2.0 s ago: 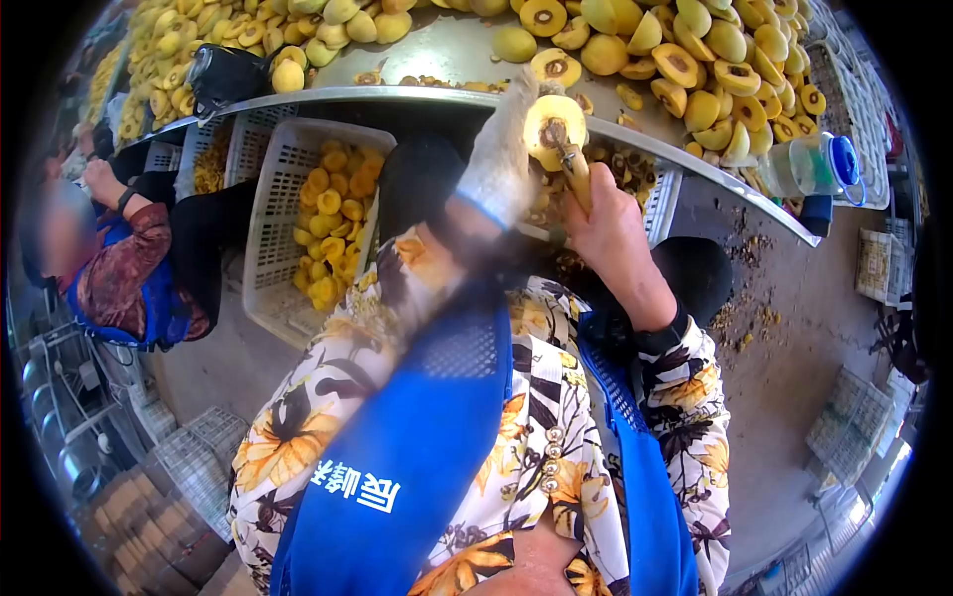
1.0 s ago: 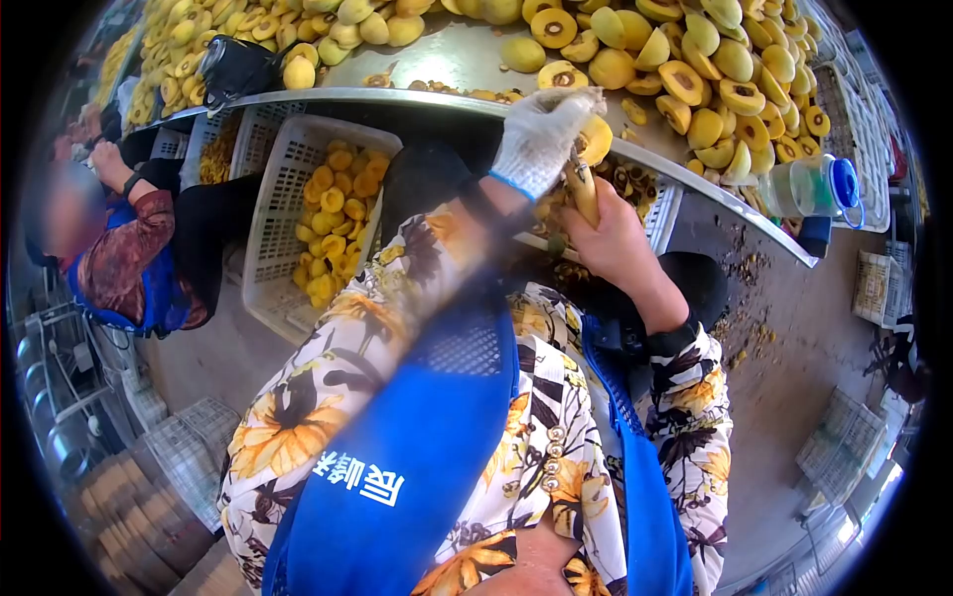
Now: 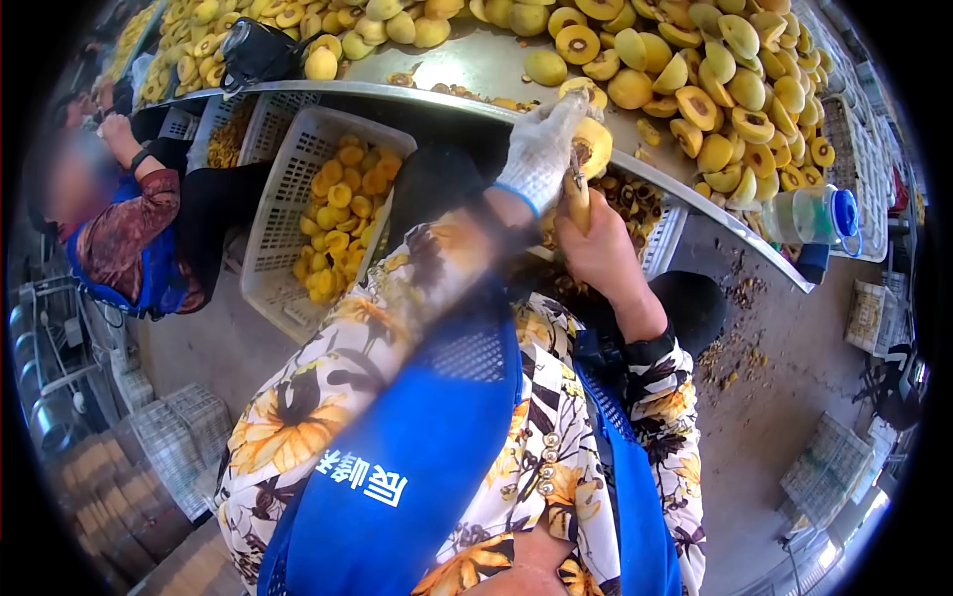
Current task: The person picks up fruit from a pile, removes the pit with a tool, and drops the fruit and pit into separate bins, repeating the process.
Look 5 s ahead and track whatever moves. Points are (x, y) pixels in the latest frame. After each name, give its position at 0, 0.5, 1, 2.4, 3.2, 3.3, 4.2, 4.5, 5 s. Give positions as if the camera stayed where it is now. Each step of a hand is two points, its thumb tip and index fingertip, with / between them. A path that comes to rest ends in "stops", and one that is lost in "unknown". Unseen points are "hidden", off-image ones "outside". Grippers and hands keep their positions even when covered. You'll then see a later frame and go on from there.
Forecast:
wooden-handled pitting tool: (576, 194) (595, 207) (569, 191) (611, 191) (639, 163) (615, 166) (596, 197) (591, 195) (574, 207)
yellow peach half: (590, 148) (559, 122) (574, 139) hidden hidden hidden hidden hidden hidden
yellow peach half: (582, 94) (582, 94) (582, 94) (582, 94) (595, 171) (570, 179) (564, 155) (573, 162) (567, 165)
left hand: (575, 91)/(588, 108) (539, 86)/(558, 91) (575, 140)/(568, 110) (429, 105)/(398, 87) (580, 143)/(599, 135) (574, 153)/(595, 160) (544, 129)/(567, 122) (559, 143)/(578, 126) (568, 141)/(578, 136)
right hand: (563, 212)/(569, 206) (592, 228)/(599, 222) (550, 214)/(569, 207) (599, 213)/(619, 203) (608, 174)/(600, 150) (582, 185)/(587, 160) (577, 216)/(594, 212) (572, 220)/(592, 220) (554, 226)/(568, 214)

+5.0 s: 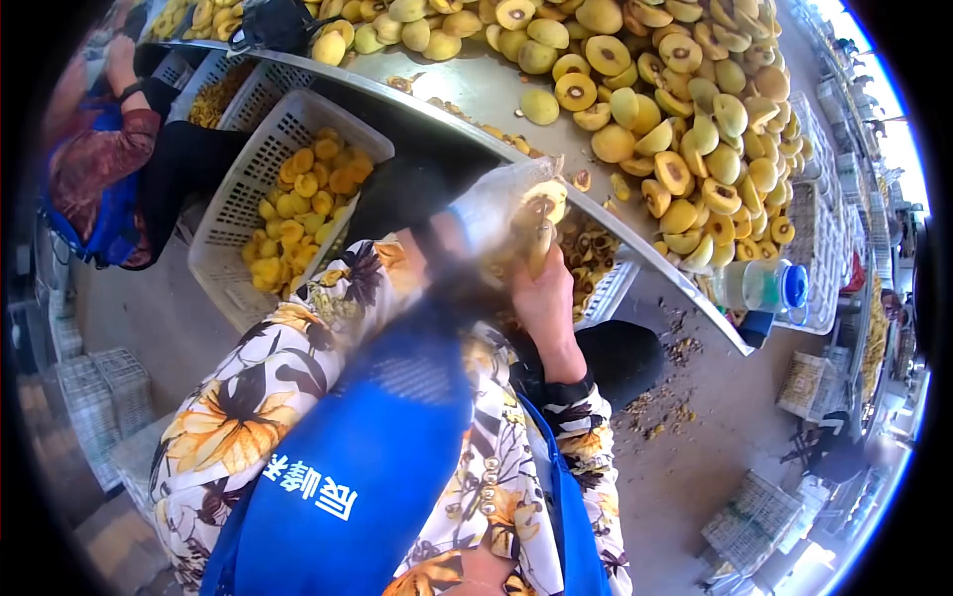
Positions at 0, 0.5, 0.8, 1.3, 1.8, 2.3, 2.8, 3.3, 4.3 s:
wooden-handled pitting tool: (541, 243) (536, 242) (534, 246) (538, 254) (565, 263) (551, 259) (590, 266) (568, 198) (545, 229)
yellow peach half: (543, 203) (550, 206) (553, 213) (557, 220) (547, 197) hidden hidden hidden hidden
yellow peach half: (539, 106) (539, 106) (539, 106) (539, 106) (539, 106) (539, 106) (559, 104) (527, 205) (550, 188)
left hand: (551, 180)/(560, 178) (554, 187)/(561, 182) (557, 200)/(563, 183) (565, 190)/(570, 200) (561, 173)/(559, 179) (392, 109)/(371, 93) (583, 122)/(582, 108) (532, 156)/(548, 182) (560, 181)/(565, 165)
right hand: (518, 257)/(533, 249) (516, 261)/(524, 257) (515, 263)/(520, 259) (517, 268)/(523, 265) (541, 286)/(535, 274) (538, 275)/(548, 276) (570, 278)/(586, 273) (540, 209)/(557, 201) (519, 239)/(534, 240)

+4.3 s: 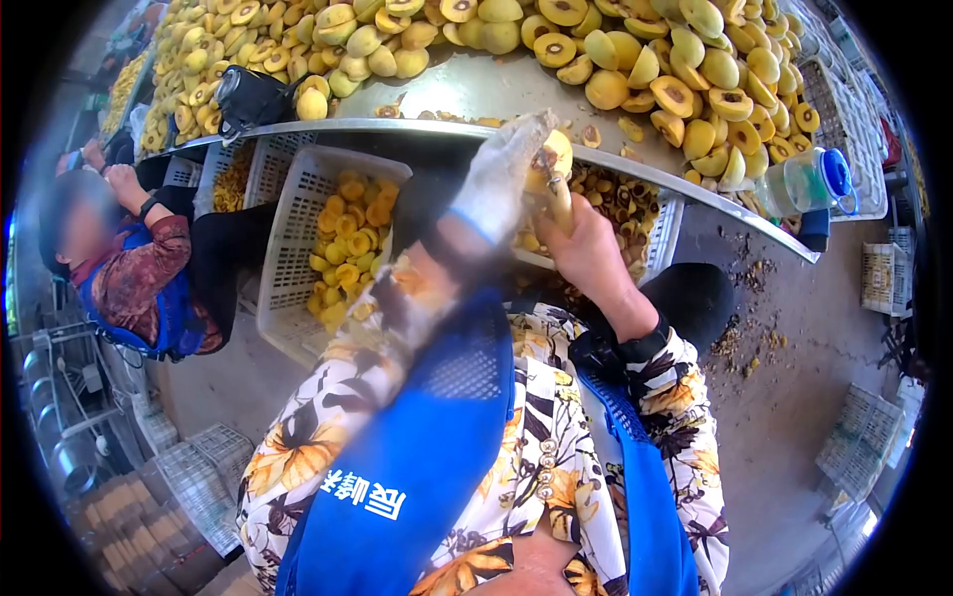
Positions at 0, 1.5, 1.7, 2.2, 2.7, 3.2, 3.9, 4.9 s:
wooden-handled pitting tool: (558, 197) (567, 215) (564, 218) (634, 176) (606, 122) (587, 185) (558, 193) (561, 182)
yellow peach half: (555, 49) (555, 49) (556, 62) (559, 101) (560, 150) (567, 147) (556, 159) (547, 152)
left hand: (552, 146)/(554, 129) (411, 99)/(394, 82) (561, 51)/(550, 28) (567, 71)/(553, 64) (540, 105)/(580, 136) (550, 127)/(565, 125) (563, 167)/(561, 154) (519, 125)/(537, 125)
right hand: (536, 216)/(552, 211) (558, 234)/(570, 225) (563, 240)/(563, 232) (611, 184)/(628, 175) (589, 147)/(607, 134) (568, 207)/(590, 207) (555, 226)/(573, 217) (544, 205)/(565, 204)

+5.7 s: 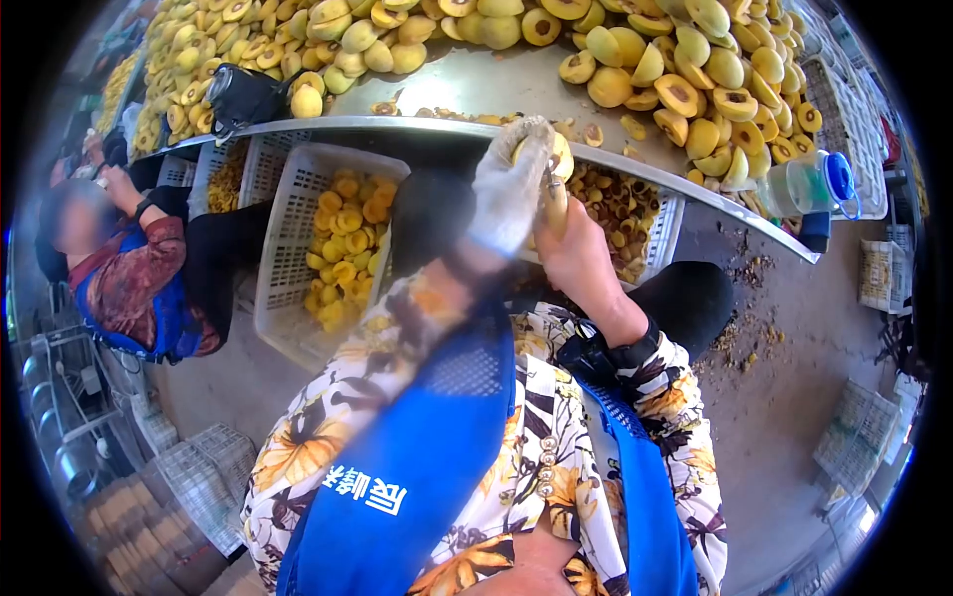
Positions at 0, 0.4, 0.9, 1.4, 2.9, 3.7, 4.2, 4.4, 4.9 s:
wooden-handled pitting tool: (555, 200) (549, 206) (560, 205) (548, 214) (642, 151) (583, 209) (589, 195) (588, 197) (573, 194)
yellow peach half: (551, 158) (551, 168) (551, 167) (556, 177) hidden hidden hidden hidden hidden
yellow peach half: (578, 67) (578, 67) (578, 67) (578, 67) (608, 125) (584, 173) (574, 170) (578, 175) (568, 169)
left hand: (550, 150)/(548, 138) (551, 152)/(547, 133) (537, 137)/(551, 131) (558, 155)/(556, 144) (590, 135)/(619, 115) (574, 165)/(580, 157) (575, 170)/(570, 139) (583, 183)/(575, 149) (557, 147)/(558, 130)
right hand: (539, 221)/(553, 210) (535, 228)/(544, 222) (538, 227)/(545, 217) (532, 243)/(535, 238) (635, 159)/(618, 166) (558, 216)/(574, 206) (573, 220)/(596, 218) (574, 228)/(595, 225) (567, 227)/(583, 220)

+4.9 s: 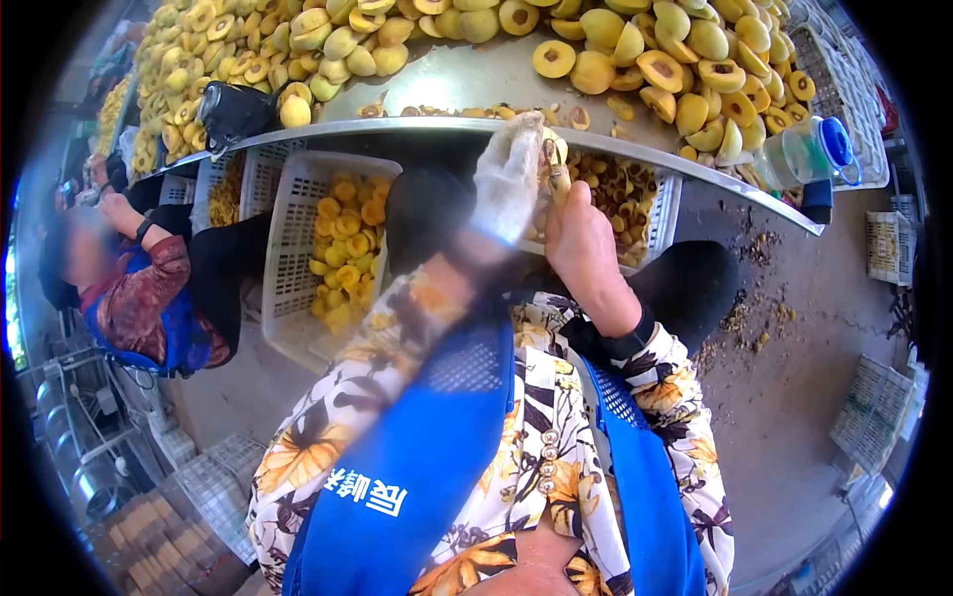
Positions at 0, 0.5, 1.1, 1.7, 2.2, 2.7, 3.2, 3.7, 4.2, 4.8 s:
wooden-handled pitting tool: (558, 179) (556, 190) (549, 197) (539, 203) (538, 207) (536, 207) (531, 212) (567, 195) (602, 192) (620, 135)
yellow peach half: (549, 153) (554, 160) (550, 169) (538, 170) (544, 172) (548, 173) (544, 172) (363, 199) hidden hidden
yellow peach half: (554, 58) (554, 58) (554, 58) (554, 58) (554, 58) (554, 58) (554, 58) (554, 58) (554, 58) (593, 142)
left hand: (534, 132)/(536, 115) (547, 141)/(553, 131) (544, 145)/(552, 145) (532, 150)/(534, 141) (554, 165)/(550, 139) (530, 131)/(548, 143) (524, 140)/(536, 149) (322, 180)/(361, 181) (491, 64)/(469, 35) (582, 144)/(598, 90)
right hand: (554, 213)/(571, 205) (551, 222)/(568, 215) (542, 229)/(559, 221) (534, 227)/(547, 220) (528, 228)/(544, 223) (524, 242)/(528, 238) (519, 235)/(516, 230) (548, 217)/(565, 210) (588, 206)/(601, 200) (596, 143)/(592, 141)

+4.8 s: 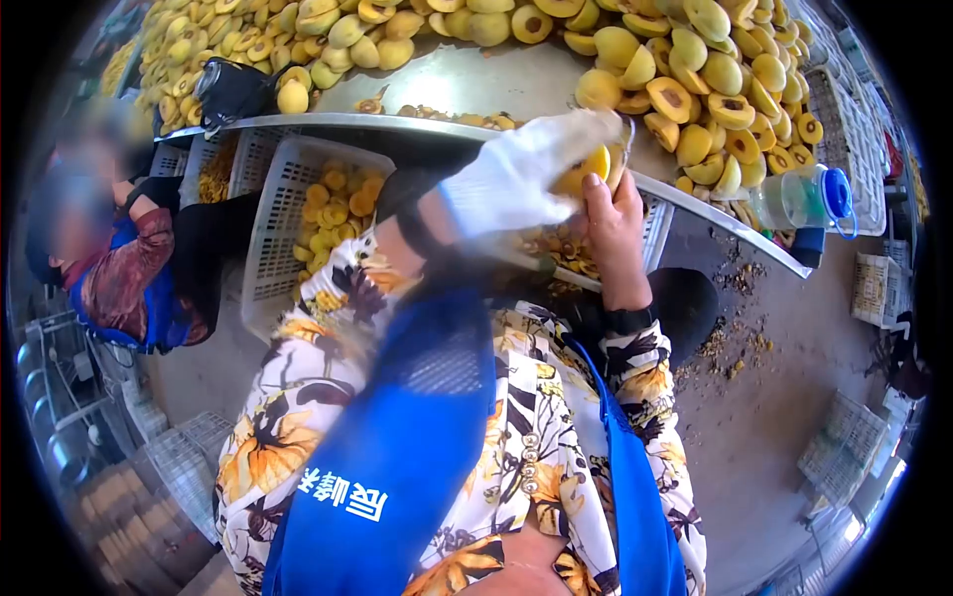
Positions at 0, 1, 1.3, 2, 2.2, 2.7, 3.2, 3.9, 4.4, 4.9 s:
wooden-handled pitting tool: (618, 164) (542, 218) (546, 218) (544, 211) (563, 212) (573, 217) (615, 194) (560, 200) (536, 214) (545, 210)
yellow peach half: (590, 165) (545, 183) (545, 176) (560, 176) (511, 159) hidden hidden hidden hidden hidden
yellow peach half: (597, 91) (597, 91) (597, 91) (597, 91) (597, 91) (597, 91) (574, 114) (555, 173) (537, 177) (541, 172)
left hand: (578, 174)/(603, 121) (544, 184)/(544, 157) (539, 174)/(539, 147) (546, 144)/(550, 152) (482, 123)/(512, 137) (521, 91)/(503, 54) (571, 113)/(587, 102) (566, 179)/(559, 155) (536, 142)/(533, 144) (531, 148)/(538, 143)
right hand: (592, 170)/(589, 166) (537, 246)/(557, 241) (528, 239)/(547, 229) (534, 235)/(524, 234) (563, 228)/(545, 224) (557, 235)/(573, 233) (599, 210)/(617, 201) (551, 231)/(570, 228) (527, 232)/(543, 229) (528, 237)/(530, 232)

